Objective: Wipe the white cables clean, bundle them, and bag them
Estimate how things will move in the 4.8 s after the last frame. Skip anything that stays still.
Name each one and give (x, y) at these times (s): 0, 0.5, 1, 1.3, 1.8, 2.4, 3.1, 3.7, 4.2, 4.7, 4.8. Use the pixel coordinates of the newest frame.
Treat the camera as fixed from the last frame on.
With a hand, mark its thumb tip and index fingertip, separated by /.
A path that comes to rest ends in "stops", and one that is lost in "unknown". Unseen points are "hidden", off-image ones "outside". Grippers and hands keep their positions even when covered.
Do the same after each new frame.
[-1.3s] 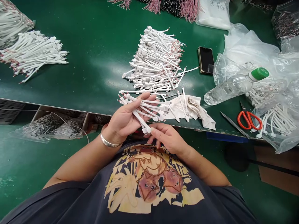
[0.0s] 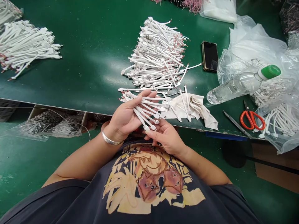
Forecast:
bunch of white cables: (143, 110) (144, 109) (144, 110) (143, 111) (142, 110) (141, 110) (141, 108) (116, 95) (111, 93) (134, 119) (133, 121)
single white cable: hidden hidden hidden hidden hidden hidden hidden (156, 112) (150, 107) (143, 103) (143, 103)
left hand: (142, 97)/(149, 88) (143, 98)/(149, 90) (142, 98)/(149, 91) (142, 98)/(148, 90) (141, 98)/(148, 92) (141, 101)/(147, 95) (141, 96)/(148, 91) (111, 81)/(117, 71) (107, 79)/(113, 70) (139, 120)/(146, 112) (140, 131)/(152, 128)
right hand: (148, 132)/(148, 123) (147, 131)/(149, 122) (149, 130)/(149, 122) (150, 129)/(150, 125) (151, 128)/(151, 131) (153, 127)/(151, 133) (153, 126)/(150, 132) (167, 125)/(164, 130) (166, 118)/(163, 127) (149, 134)/(135, 136) (146, 132)/(132, 132)

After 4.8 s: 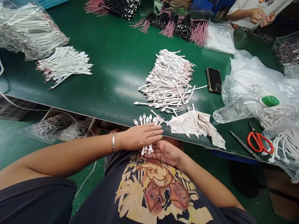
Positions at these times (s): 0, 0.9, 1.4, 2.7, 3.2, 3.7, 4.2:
bunch of white cables: (147, 132) (148, 133) (148, 134) (149, 132) (150, 133) (149, 135) (152, 138)
left hand: (153, 142)/(164, 140) (134, 152)/(146, 135) (149, 136)/(147, 146) (152, 136)/(146, 147) (152, 137)/(151, 149) (151, 136)/(154, 147) (152, 138)/(161, 144)
right hand: (160, 144)/(144, 142) (143, 144)/(137, 143) (144, 146)/(137, 146) (144, 146)/(139, 147) (144, 146)/(141, 155) (144, 149)/(139, 155) (144, 148)/(144, 161)

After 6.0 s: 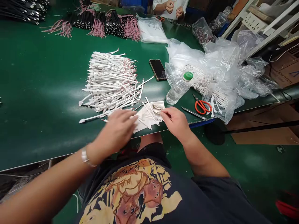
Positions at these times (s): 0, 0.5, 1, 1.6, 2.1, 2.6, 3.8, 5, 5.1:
crumpled white wiping cloth: (159, 110) (168, 108) (184, 128) (205, 105) (193, 72) (207, 87) (153, 115) (184, 111) (163, 118)
clear bottle with green cap: (178, 89) (178, 89) (178, 89) (178, 89) (178, 90) (191, 83) (184, 87) stops
left hand: (131, 124)/(135, 116) (156, 128)/(158, 115) (189, 109)/(180, 118) (168, 103)/(164, 104) (146, 126)/(147, 124) (161, 127)/(162, 118) (152, 132)/(152, 129) (151, 132)/(154, 127) (152, 132)/(154, 126)
right hand: (160, 114)/(159, 116) (171, 102)/(168, 103) (199, 115)/(188, 114) (230, 84)/(211, 79) (184, 77)/(188, 73) (216, 75)/(207, 69) (156, 114)/(157, 118) (183, 112)/(176, 107) (169, 118)/(161, 118)

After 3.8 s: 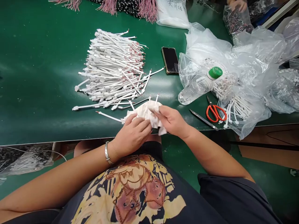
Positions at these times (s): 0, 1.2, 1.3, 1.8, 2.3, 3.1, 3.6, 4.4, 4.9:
crumpled white wiping cloth: (154, 114) (191, 116) (165, 119) (161, 120) (160, 120) (162, 126) (169, 122) (173, 123) (154, 128)
single white cable: (156, 100) (156, 107) (156, 108) (155, 108) (154, 105) (154, 105) (167, 120) (169, 119) (173, 119)
single white cable: (149, 101) (149, 101) (149, 101) (149, 101) (149, 101) (149, 101) (149, 101) (149, 101) (157, 116)
left hand: (149, 133)/(150, 129) (148, 133)/(152, 128) (149, 133)/(153, 127) (149, 133)/(153, 126) (149, 133)/(153, 126) (152, 123)/(148, 123) (152, 119)/(148, 119) (146, 127)/(146, 125) (146, 131)/(144, 132)
right hand: (156, 114)/(157, 119) (190, 117)/(183, 109) (172, 121)/(163, 119) (163, 122)/(162, 123) (161, 120)/(161, 122) (164, 131)/(157, 128) (174, 128)/(165, 120) (176, 125)/(169, 120) (156, 130)/(150, 128)

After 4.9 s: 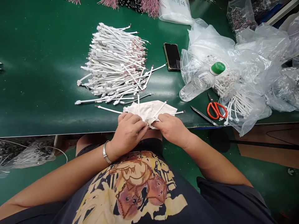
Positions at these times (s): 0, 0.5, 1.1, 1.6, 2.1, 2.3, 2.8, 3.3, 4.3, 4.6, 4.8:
crumpled white wiping cloth: (155, 123) (157, 122) (161, 121) (163, 120) (154, 125) (158, 119) (150, 123) (148, 125) (148, 117) stops
single white cable: (174, 114) (173, 113) (174, 112) (169, 111) (169, 111) (170, 111) (169, 112) (168, 110) (176, 110) (176, 109) (173, 109)
left hand: (147, 126)/(145, 127) (147, 127)/(144, 129) (147, 126)/(143, 128) (141, 115)/(142, 116) (145, 123)/(144, 125) (143, 130)/(143, 126) (130, 120)/(130, 117) (141, 117)/(142, 116) (138, 121)/(141, 119) (137, 120)/(139, 120) (135, 120)/(137, 122)
right hand: (157, 125)/(151, 124) (162, 126)/(160, 128) (164, 124)/(157, 123) (167, 123)/(157, 118) (157, 128)/(156, 130) (164, 123)/(153, 119) (154, 127)/(146, 123) (152, 128)/(144, 126) (150, 119)/(149, 121) (148, 121)/(149, 124) (148, 121)/(149, 123)

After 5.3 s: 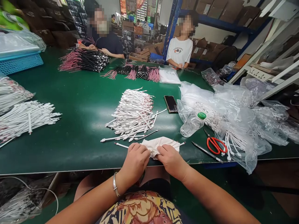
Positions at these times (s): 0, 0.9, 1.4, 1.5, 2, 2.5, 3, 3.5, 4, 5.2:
crumpled white wiping cloth: (155, 152) (165, 148) (163, 150) (163, 150) (155, 149) (157, 150) (183, 148) (174, 161) (174, 162) (177, 162)
single white cable: (179, 145) (182, 144) (182, 145) (182, 145) (181, 146) (180, 145) (167, 153) (175, 147) (174, 144) (127, 134)
left hand: (149, 154)/(150, 157) (151, 154)/(152, 155) (152, 146)/(151, 147) (152, 145)/(151, 145) (150, 148)/(147, 152) (148, 148)/(147, 151) (148, 146)/(147, 150) (161, 150)/(157, 149) (161, 144)/(161, 145) (131, 135)/(132, 133)
right hand: (159, 156)/(159, 159) (170, 150)/(161, 147) (166, 153)/(159, 150) (166, 152)/(159, 149) (158, 151)/(157, 152) (158, 150)/(159, 153) (185, 152)/(177, 147) (176, 166)/(170, 163) (175, 164)/(169, 162) (178, 162)/(172, 159)

